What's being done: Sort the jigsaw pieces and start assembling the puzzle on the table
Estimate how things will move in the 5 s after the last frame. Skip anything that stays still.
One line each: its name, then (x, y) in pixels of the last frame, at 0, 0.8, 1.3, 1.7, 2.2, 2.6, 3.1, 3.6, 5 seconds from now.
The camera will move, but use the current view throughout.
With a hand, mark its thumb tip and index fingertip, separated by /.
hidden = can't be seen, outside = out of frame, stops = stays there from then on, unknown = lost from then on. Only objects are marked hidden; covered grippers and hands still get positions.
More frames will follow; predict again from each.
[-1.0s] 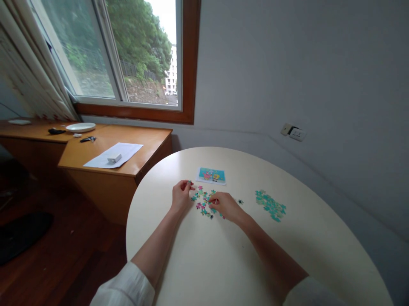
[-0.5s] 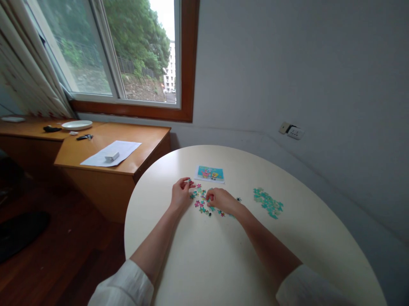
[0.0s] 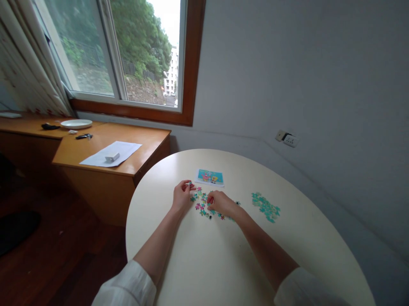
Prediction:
magenta and teal jigsaw piece: (191, 184) (190, 187) (214, 226) (222, 239) (234, 238) (234, 239) (238, 242) stops
teal jigsaw piece with pink tip: (208, 201) (240, 226) (247, 243) (248, 241) (237, 228) (236, 228) (238, 230) (240, 235) (238, 234)
left hand: (192, 183)/(191, 183) (192, 185)/(191, 185) (213, 223)/(214, 223) (221, 237)/(222, 237) (231, 245)/(233, 244) (253, 278)/(242, 252) (255, 286)/(247, 259) (253, 284)/(243, 260) (253, 282)/(243, 254)
right hand: (208, 209)/(207, 204) (236, 224)/(237, 224) (245, 241)/(246, 242) (242, 240)/(245, 238) (234, 226)/(234, 225) (234, 224)/(232, 225) (236, 226)/(234, 227) (237, 231)/(238, 234) (237, 235)/(234, 233)

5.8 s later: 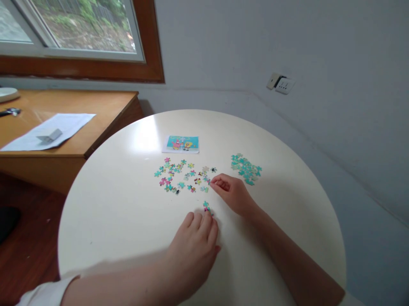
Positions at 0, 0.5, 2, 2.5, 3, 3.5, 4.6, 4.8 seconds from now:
teal jigsaw piece with pink corner: (208, 180) (211, 182) (208, 187) (206, 186) (209, 185) (215, 183) (216, 193) (219, 208)
left hand: (218, 242)/(215, 221) (209, 211)/(208, 209) (205, 187)/(201, 181) (207, 187)/(198, 186) (202, 185)/(196, 186) (185, 172)/(185, 174) (196, 189)/(198, 190) (201, 194)/(199, 197)
right hand: (211, 186)/(210, 187) (213, 184)/(209, 180) (210, 182)/(206, 182) (207, 189)/(200, 182) (207, 186)/(206, 183) (218, 180)/(214, 178) (217, 190)/(212, 192) (219, 204)/(217, 206)

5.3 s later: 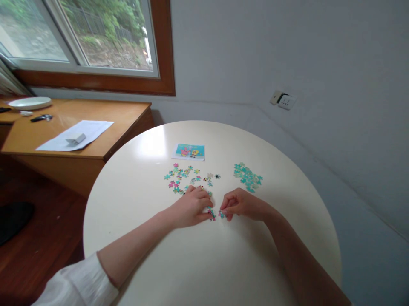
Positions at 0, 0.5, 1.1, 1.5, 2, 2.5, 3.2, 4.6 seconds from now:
right hand: (222, 214)/(223, 215) (221, 223)/(221, 222) (222, 222)/(223, 222) (221, 223)/(222, 223) (219, 221)/(222, 219) (220, 219)/(222, 220) (215, 218)/(221, 219) (223, 218)/(221, 220)

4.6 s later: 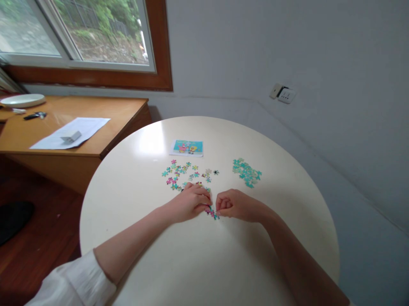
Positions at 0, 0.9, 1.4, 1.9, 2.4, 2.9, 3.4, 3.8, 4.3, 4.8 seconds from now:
right hand: (221, 214)/(220, 215) (220, 221)/(216, 215) (221, 222)/(217, 217) stops

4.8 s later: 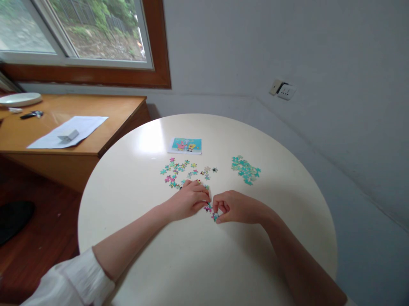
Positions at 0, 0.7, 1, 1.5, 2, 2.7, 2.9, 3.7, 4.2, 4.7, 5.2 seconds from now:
teal and pink jigsaw piece: hidden hidden hidden hidden (193, 185) (192, 184) (191, 184) (192, 184) (203, 189) (204, 189) (213, 197)
left hand: (208, 203)/(209, 207) (208, 203)/(209, 207) (208, 203)/(209, 206) (205, 196)/(205, 199) (180, 165)/(173, 175) (192, 182)/(194, 181) (195, 188)/(195, 185) (195, 187)/(196, 188) (202, 189)/(199, 189) (205, 189)/(200, 187) (204, 194)/(200, 194)
right hand: (219, 222)/(216, 216) (220, 222)/(216, 217) (219, 222)/(216, 216) (216, 219)/(217, 215) (219, 176)/(222, 179) (221, 178)/(224, 181) (220, 178)/(223, 182) (215, 182)/(216, 185) (206, 190)/(203, 191) (206, 193)/(202, 187) (211, 198)/(207, 192)

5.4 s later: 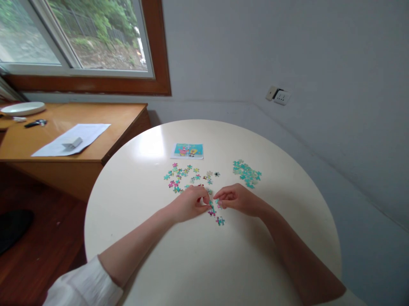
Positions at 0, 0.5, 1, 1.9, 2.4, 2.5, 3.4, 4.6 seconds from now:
teal and pink jigsaw piece: (220, 204) (216, 209) stops
left hand: (209, 207)/(205, 207) (214, 212)/(213, 214) (214, 212)/(213, 215) (214, 213)/(211, 215) (215, 212)/(212, 215) (215, 212)/(212, 215) (215, 212)/(213, 216) (213, 211)/(216, 214)
right hand: (218, 205)/(214, 202) (216, 211)/(216, 211) (216, 212)/(217, 212) (215, 214)/(216, 212) (216, 215)/(217, 213) (216, 215)/(218, 213) (216, 213)/(219, 214) (216, 199)/(220, 199)

